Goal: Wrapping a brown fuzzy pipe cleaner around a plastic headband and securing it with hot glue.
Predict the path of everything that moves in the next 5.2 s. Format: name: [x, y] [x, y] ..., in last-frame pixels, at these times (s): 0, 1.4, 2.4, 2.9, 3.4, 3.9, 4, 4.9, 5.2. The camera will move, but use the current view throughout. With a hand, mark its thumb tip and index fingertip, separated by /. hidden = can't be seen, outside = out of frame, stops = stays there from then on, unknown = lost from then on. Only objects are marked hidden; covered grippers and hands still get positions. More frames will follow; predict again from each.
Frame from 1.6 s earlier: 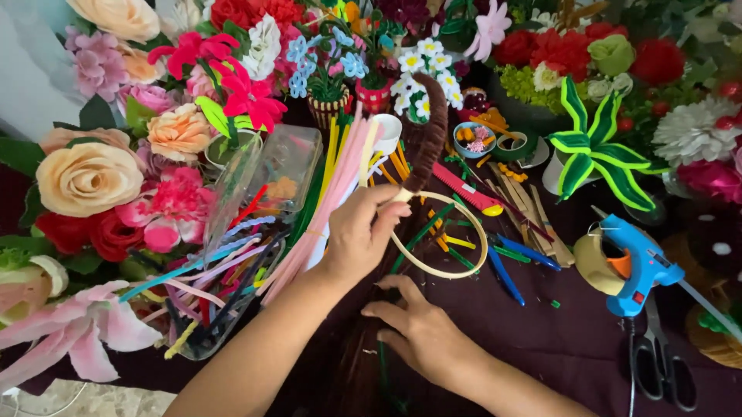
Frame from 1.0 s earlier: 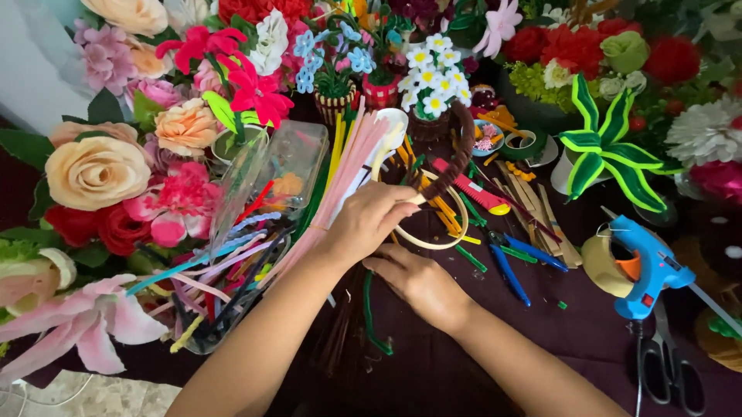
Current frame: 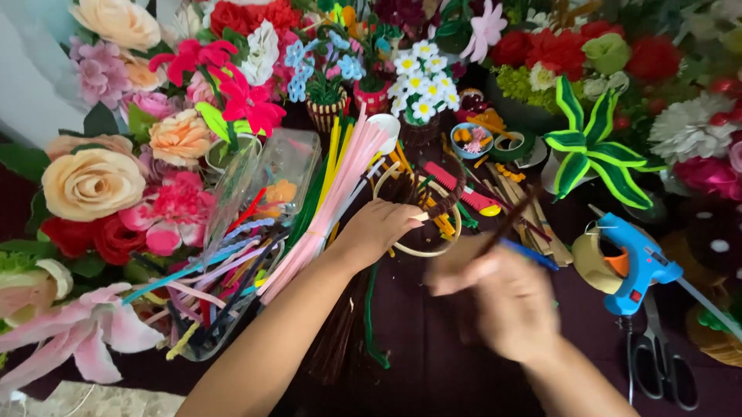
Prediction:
headband partly wrapped in brown pipe cleaner: [432, 212] [383, 169] [377, 172] [400, 189] [406, 192] [406, 186] [404, 181] [424, 190] [426, 191]
brown pipe cleaner: [501, 232] [454, 204] [430, 192] [419, 186] [418, 192] [430, 188] [448, 267] stops
blue hot glue gun: [639, 258] [639, 258] [639, 258] [639, 258] [639, 258] [639, 258] [639, 258] [639, 255] [654, 246]
left hand: [415, 223]/[419, 213] [372, 176]/[392, 176] [362, 181]/[379, 183] [386, 192]/[404, 198] [391, 199]/[412, 201] [392, 190]/[414, 193] [393, 190]/[417, 189] [419, 218]/[426, 201] [419, 219]/[427, 201]
right hand: [483, 270]/[452, 291] [440, 165]/[425, 152] [390, 220]/[387, 224] [401, 191]/[401, 184] [408, 197]/[413, 206] [422, 192]/[420, 189] [445, 214]/[448, 205] [631, 275]/[630, 315] [642, 284]/[622, 263]

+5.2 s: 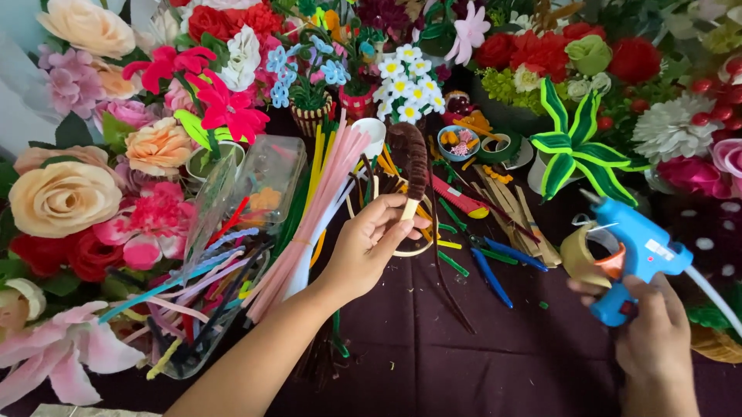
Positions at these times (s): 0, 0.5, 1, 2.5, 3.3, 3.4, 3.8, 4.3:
blue hot glue gun: [641, 246] [498, 217] [458, 244] stops
left hand: [407, 225]/[415, 206] [400, 220]/[404, 193] [394, 214]/[400, 190] stops
right hand: [631, 283]/[610, 262] [492, 253]/[509, 203] [462, 272]/[476, 229] stops

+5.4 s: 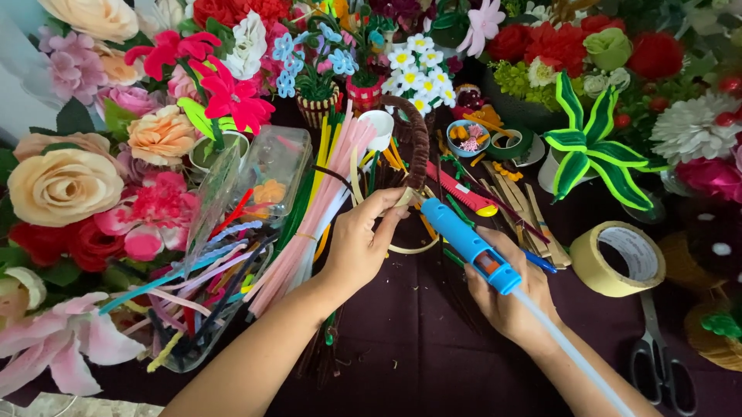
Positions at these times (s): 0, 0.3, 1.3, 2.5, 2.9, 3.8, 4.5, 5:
headband partly wrapped in brown pipe cleaner: [414, 185] [406, 178] [400, 179] [389, 179] [387, 178] [387, 181] [388, 179] [383, 168]
blue hot glue gun: [468, 243] [482, 237] [668, 276] [648, 263] stops
small basket of pink pipe-cleaner flowers: [719, 329] [719, 329] [719, 329] [719, 329] [719, 329] outside outside outside
left hand: [403, 210]/[410, 191] [399, 206]/[403, 183] [395, 207]/[403, 189] [388, 205]/[391, 188] [386, 206]/[387, 188] [387, 207]/[388, 191] [387, 205]/[390, 185] [380, 194]/[390, 175]
right hand: [468, 272]/[487, 233] [478, 264]/[486, 229] [670, 296]/[634, 298] [655, 293]/[666, 306] [692, 348]/outside [728, 327]/outside outside/[736, 386] [455, 189]/[457, 186]

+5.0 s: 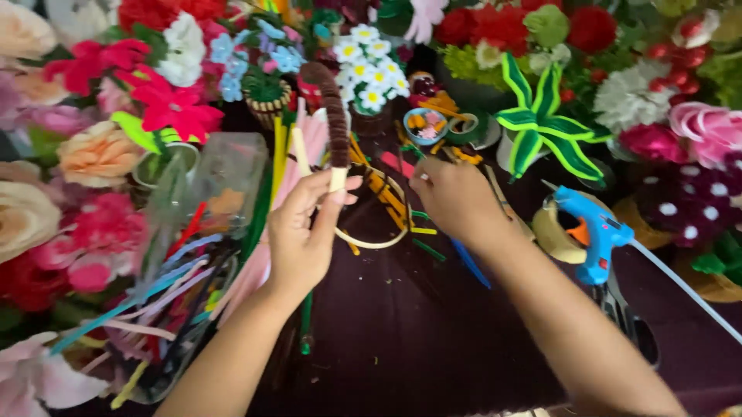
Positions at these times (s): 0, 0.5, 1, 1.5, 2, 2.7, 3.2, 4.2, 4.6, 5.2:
headband partly wrapped in brown pipe cleaner: [340, 166] [343, 163] [339, 160] [338, 163] [339, 168] [333, 175] [334, 176] [333, 177] [345, 183] [353, 186]
brown pipe cleaner: [413, 237] [419, 175] [369, 163] [359, 176] [369, 187] [371, 202] [372, 204] [360, 209] [376, 233] [389, 242]
left hand: [339, 191]/[347, 172] [341, 189]/[349, 168] [341, 189]/[350, 186] [334, 184]/[344, 193] [338, 186]/[347, 197] [334, 183]/[336, 210] [334, 183]/[333, 214] [331, 192]/[316, 225] [343, 200]/[333, 225] [349, 201]/[333, 228]
right hand: [416, 181]/[419, 177] [411, 169]/[410, 156] [380, 166]/[374, 160] [362, 173]/[361, 170] [357, 175]/[357, 177] [345, 187]/[345, 188] [345, 190]/[343, 191] [362, 193]/[335, 185] [360, 188]/[338, 185] [366, 194]/[339, 185]

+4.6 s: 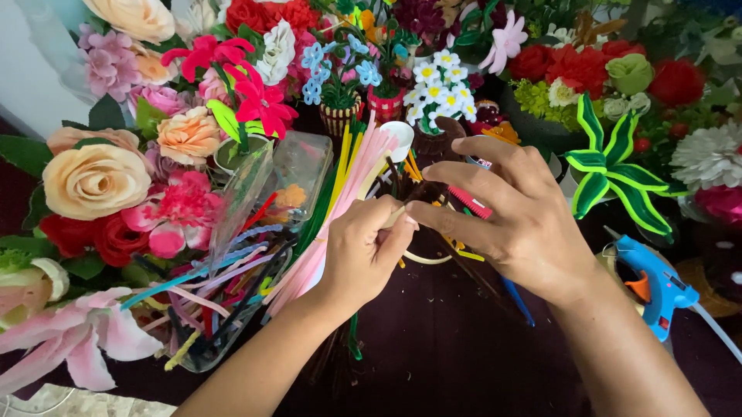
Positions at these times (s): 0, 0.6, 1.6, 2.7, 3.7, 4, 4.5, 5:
headband partly wrapped in brown pipe cleaner: [414, 199] [421, 203] [429, 216] [397, 193] [405, 200] [376, 186] [427, 267] [443, 288]
brown pipe cleaner: [458, 257] [467, 267] [456, 279] [413, 212] [418, 218] [405, 221] [428, 290] [436, 313]
left hand: [407, 215]/[392, 238] [413, 217]/[392, 240] [425, 229]/[415, 233] [395, 200]/[397, 220] [399, 202]/[398, 239] [359, 188]/[361, 222] [401, 216]/[404, 284] [426, 242]/[414, 293]
right hand: [431, 206]/[411, 201] [434, 213]/[411, 201] [437, 230]/[429, 209] [417, 216]/[416, 210] [419, 221]/[409, 209] [621, 224]/[591, 223] [440, 245]/[428, 226] [423, 243]/[409, 239]

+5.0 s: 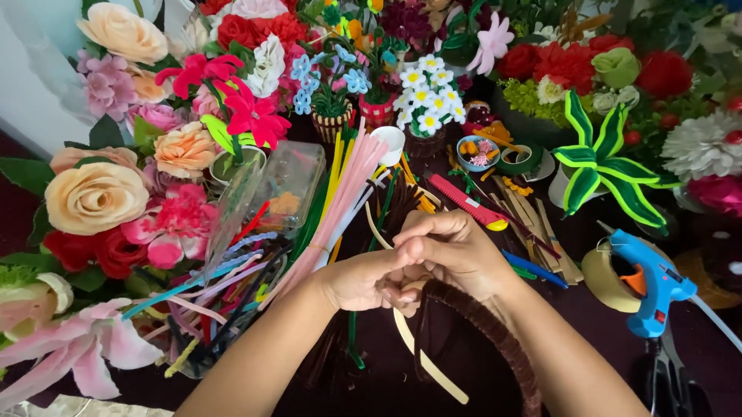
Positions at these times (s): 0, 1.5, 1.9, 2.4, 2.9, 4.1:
headband partly wrapped in brown pipe cleaner: [430, 288] [349, 195] [411, 300] [430, 302] [439, 301] [443, 284]
brown pipe cleaner: [422, 313] [403, 227] [412, 252] [426, 287] [436, 288] [441, 274]
left hand: [411, 243]/[403, 295] [334, 195]/[345, 235] [403, 293]/[402, 316] [424, 297]/[408, 322] [435, 304]/[416, 324] [427, 290]/[423, 309]
right hand: [407, 245]/[395, 241] [457, 244]/[437, 228] [473, 257]/[435, 254] [433, 292]/[424, 308] [447, 283]/[439, 287] [443, 266]/[430, 264]

